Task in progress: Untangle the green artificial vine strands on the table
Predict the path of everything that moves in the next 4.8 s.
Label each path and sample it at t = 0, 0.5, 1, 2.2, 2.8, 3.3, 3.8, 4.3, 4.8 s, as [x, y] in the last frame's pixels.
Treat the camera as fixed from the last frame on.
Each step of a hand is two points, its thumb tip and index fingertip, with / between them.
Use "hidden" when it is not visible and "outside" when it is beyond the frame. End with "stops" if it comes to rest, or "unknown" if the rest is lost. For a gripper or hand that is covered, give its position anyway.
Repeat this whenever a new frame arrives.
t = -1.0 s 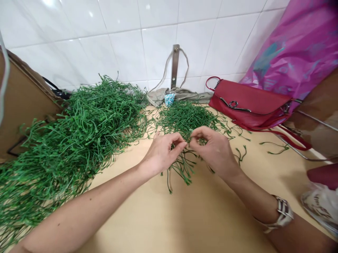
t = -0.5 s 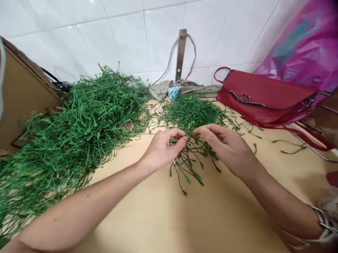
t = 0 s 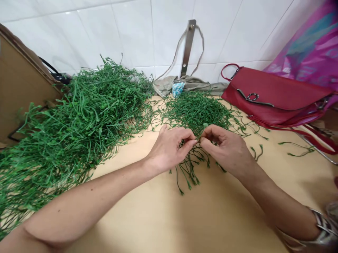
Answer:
small bunch of green artificial vine strands: [191, 158] [195, 152] [195, 154] [196, 158] [194, 154] [196, 158] [187, 149] [189, 155] [183, 159]
left hand: [195, 141]/[190, 147] [199, 140]/[192, 147] [195, 134]/[194, 135] [196, 140]/[191, 142] [208, 141]/[192, 147] [211, 151]/[194, 153] [192, 123]/[196, 131] [197, 129]/[200, 134] [192, 126]/[189, 133]
right hand: [203, 141]/[202, 143] [225, 129]/[228, 132] [204, 131]/[201, 136] [199, 138]/[196, 139] [203, 136]/[196, 138] [226, 125]/[220, 130] [196, 132]/[195, 130] [193, 138]/[193, 139] [192, 148]/[189, 157]

